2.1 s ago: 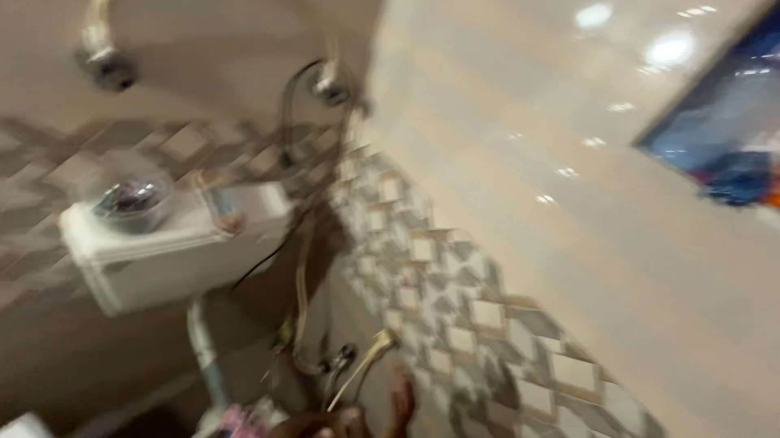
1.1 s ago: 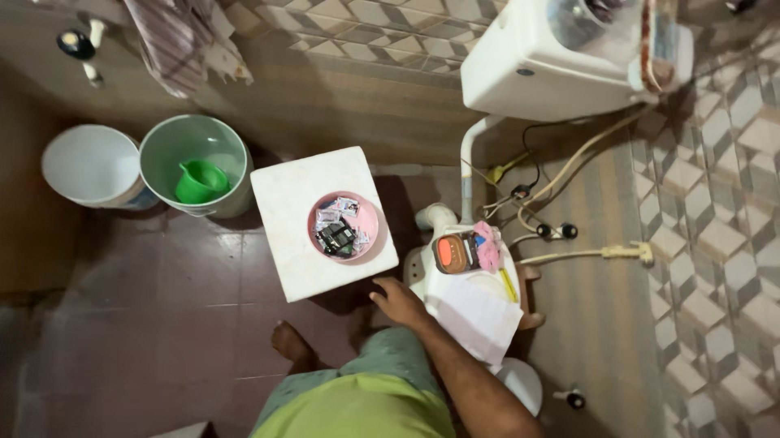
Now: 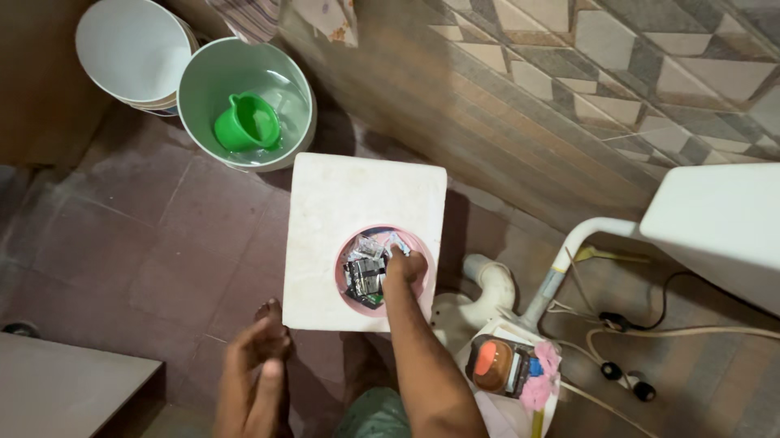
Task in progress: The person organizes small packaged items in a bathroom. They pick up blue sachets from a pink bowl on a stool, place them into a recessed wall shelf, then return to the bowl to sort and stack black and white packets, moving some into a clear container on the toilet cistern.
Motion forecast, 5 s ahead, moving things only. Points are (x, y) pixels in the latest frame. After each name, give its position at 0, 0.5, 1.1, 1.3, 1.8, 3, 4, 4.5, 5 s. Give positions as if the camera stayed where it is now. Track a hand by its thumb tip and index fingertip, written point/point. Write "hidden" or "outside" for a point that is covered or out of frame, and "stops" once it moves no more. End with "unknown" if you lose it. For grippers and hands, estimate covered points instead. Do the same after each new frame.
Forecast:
strip of blue and white sachets: (396, 247) (332, 317) (331, 320) (338, 331) (377, 358) (422, 338) (423, 323) (431, 331) (465, 384)
left hand: (270, 364)/(263, 334) (340, 298)/(341, 284) (335, 337)/(341, 287) (342, 351)/(350, 299) (365, 344)/(385, 316) (391, 319)/(409, 326) (378, 305)/(399, 292) (426, 309)/(440, 324) (453, 434)/(482, 402)
right hand: (392, 244)/(397, 251) (346, 341)/(355, 322) (345, 323)/(344, 304) (344, 355)/(347, 312) (373, 382)/(376, 330) (485, 318)/(478, 313) (473, 355)/(474, 346) (460, 345)/(461, 336) (474, 388)/(460, 365)

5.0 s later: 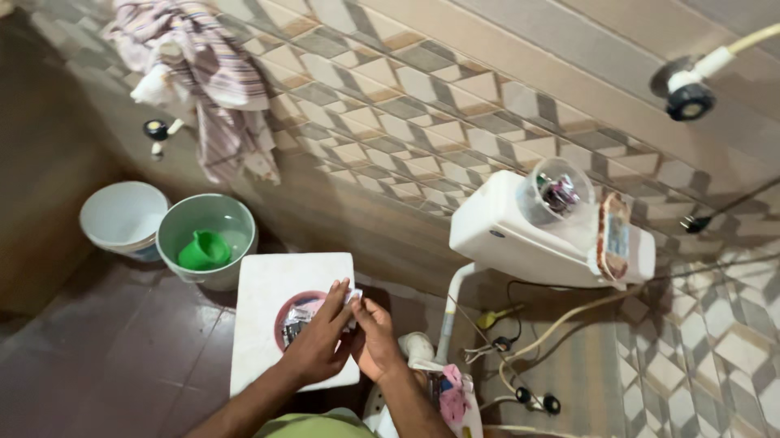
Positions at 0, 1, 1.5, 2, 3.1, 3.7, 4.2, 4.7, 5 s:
strip of blue and white sachets: (351, 299) (543, 187) (540, 182) hidden hidden hidden hidden hidden hidden
bunch of black sachets: (292, 332) (292, 332) (292, 332) (292, 332) (292, 332) (316, 310) (303, 295) stops
blue and white sachet: hidden hidden hidden hidden hidden hidden hidden (338, 302) (318, 321)
left hand: (348, 335)/(354, 293) (404, 272)/(395, 240) (365, 272)/(354, 247) (319, 308)/(318, 290) (299, 340)/(295, 324) (315, 322)/(314, 320) (297, 325)/(299, 326) (282, 314)/(300, 309) (289, 316)/(304, 310)
right hand: (357, 303)/(350, 295) (547, 192)/(549, 180) (554, 186)/(558, 184) (530, 219)/(539, 213) (318, 313)/(323, 304) (336, 317)/(333, 317) (329, 306)/(327, 296) (338, 308)/(340, 296) (326, 316)/(330, 306)

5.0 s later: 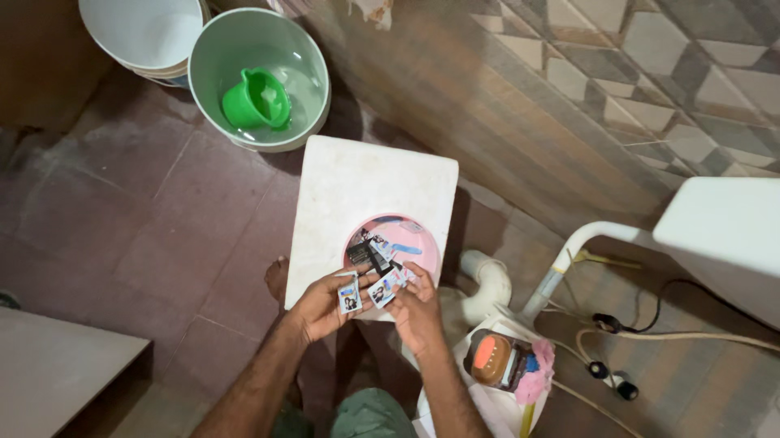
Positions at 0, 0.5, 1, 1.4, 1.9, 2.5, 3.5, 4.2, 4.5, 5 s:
bunch of black sachets: (369, 255) (369, 255) (369, 255) (369, 255) (406, 256) stops
stack of blue and white sachets: (349, 294) (350, 306) (341, 304) (323, 290) (321, 288) (374, 273) (342, 271) (338, 256) (331, 261) (332, 269)
blue and white sachet: (385, 288) (365, 290) hidden hidden hidden hidden hidden hidden hidden hidden
left hand: (348, 274)/(368, 266) (345, 270)/(371, 280) (347, 292)/(357, 292) (335, 291)/(337, 280) (338, 289)/(338, 287) (383, 282)/(379, 273) (359, 277)/(344, 276) (345, 263)/(339, 259) (344, 266)/(335, 260) (350, 267)/(355, 270)
right hand: (398, 286)/(403, 271) (379, 291)/(379, 272) (342, 328)/(358, 292) (377, 285)/(400, 263) (405, 276)/(413, 257) (430, 286)/(432, 280) (387, 254)/(386, 241) (372, 246)/(363, 225) (377, 236)/(387, 230) (390, 270)/(389, 260)

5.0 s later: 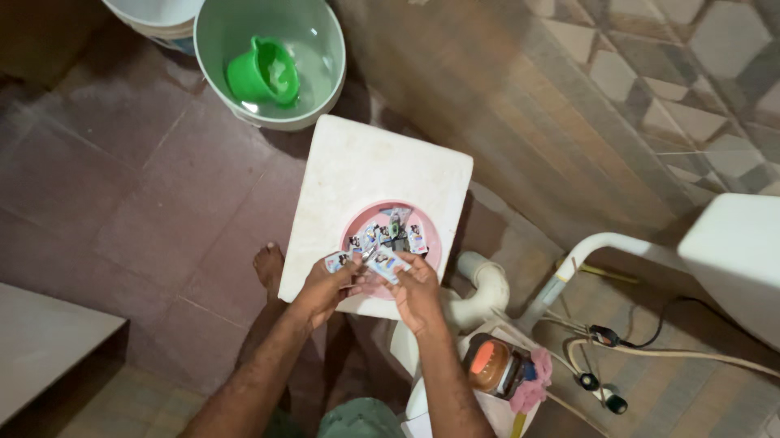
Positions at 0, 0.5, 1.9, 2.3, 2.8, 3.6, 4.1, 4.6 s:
pink plastic bowl: (391, 248) (395, 261) (428, 371) (407, 347) (428, 364) (437, 370) (430, 365) (446, 358)
stack of blue and white sachets: (338, 262) (331, 281) hidden hidden (460, 410) (424, 393) (447, 385) (468, 378)
left hand: (356, 261)/(360, 264) (349, 288)/(344, 282) (479, 403)/(499, 384) (454, 358)/(462, 346) outside/(515, 378) (441, 423)/(465, 379) (435, 362)/(429, 358) (459, 401)/(471, 388)
right hand: (396, 268)/(396, 257) (397, 299)/(409, 290) outside/(506, 415) (483, 424)/(510, 376) outside/(502, 405) outside/(510, 413) outside/(516, 397) outside/(527, 397)

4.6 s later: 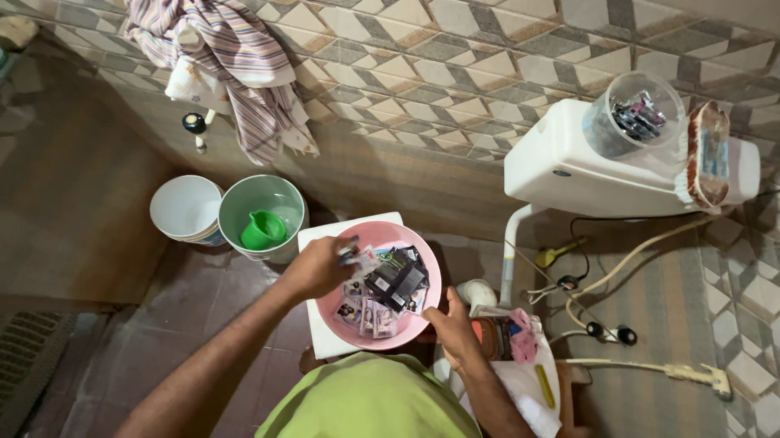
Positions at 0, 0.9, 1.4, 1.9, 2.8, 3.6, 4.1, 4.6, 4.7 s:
pink plastic bowl: (379, 286) (376, 288) (376, 293) (371, 291) (371, 295) (371, 292) (362, 285) (362, 291) (362, 292)
stack of blue and white sachets: (351, 254) (340, 275) (291, 291) (311, 288) (343, 281) (338, 298) (342, 290) (346, 282) (343, 283)
left hand: (352, 268)/(357, 260) (361, 283)/(358, 254) (303, 309)/(309, 251) (370, 330)/(370, 329) (357, 278)/(369, 270) (356, 326)/(368, 294) (367, 321)/(366, 319) (360, 281)/(366, 273) (354, 278)/(365, 272)
right hand: (424, 308)/(434, 286) (422, 312)/(424, 290) (420, 315)/(421, 293) (418, 313)/(434, 287) (417, 320)/(435, 294) (418, 319)/(423, 292) (412, 310)/(420, 284) (411, 314)/(414, 291) (411, 314)/(413, 290)

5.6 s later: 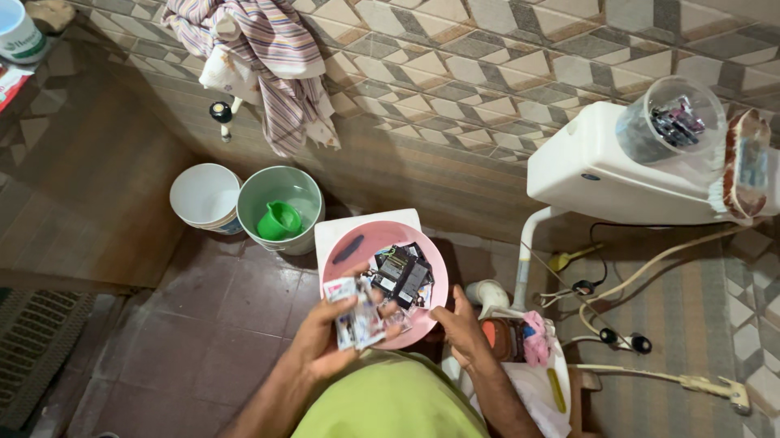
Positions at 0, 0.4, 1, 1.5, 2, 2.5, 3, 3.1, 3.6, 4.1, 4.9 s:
pink plastic bowl: (385, 285) (385, 281) (391, 270) (399, 251) (405, 271) (399, 274) (398, 277) (405, 280) (441, 305) (411, 278) (423, 286)
bunch of black sachets: (402, 275) (402, 275) (402, 275) (402, 275) (408, 274) (450, 237) (484, 255) (483, 269) (413, 319) stops
stack of blue and white sachets: (355, 311) (334, 340) (297, 277) (338, 281) (339, 285) (330, 283) (331, 279) (338, 278) (373, 288) (339, 280) (354, 277)
blue and white sachet: hidden hidden hidden hidden hidden hidden hidden hidden hidden (431, 253) (418, 266)
left hand: (347, 293)/(361, 262) (352, 369)/(358, 315) (330, 276)/(314, 266) (365, 287)/(342, 260) (359, 292)/(348, 260) (352, 294)/(345, 263) (355, 291)/(354, 260) (358, 293)/(359, 263) (386, 305)/(391, 272) (359, 293)/(354, 259) (367, 291)/(366, 256)
right hand: (431, 307)/(433, 284) (431, 307)/(431, 285) (433, 302)/(437, 282) (415, 302)/(435, 281) (403, 313)/(399, 262) (438, 257)/(435, 231) (429, 291)/(425, 269) (439, 295)/(434, 276) (403, 298)/(400, 282) (429, 265)/(435, 246) (412, 272)/(403, 247)

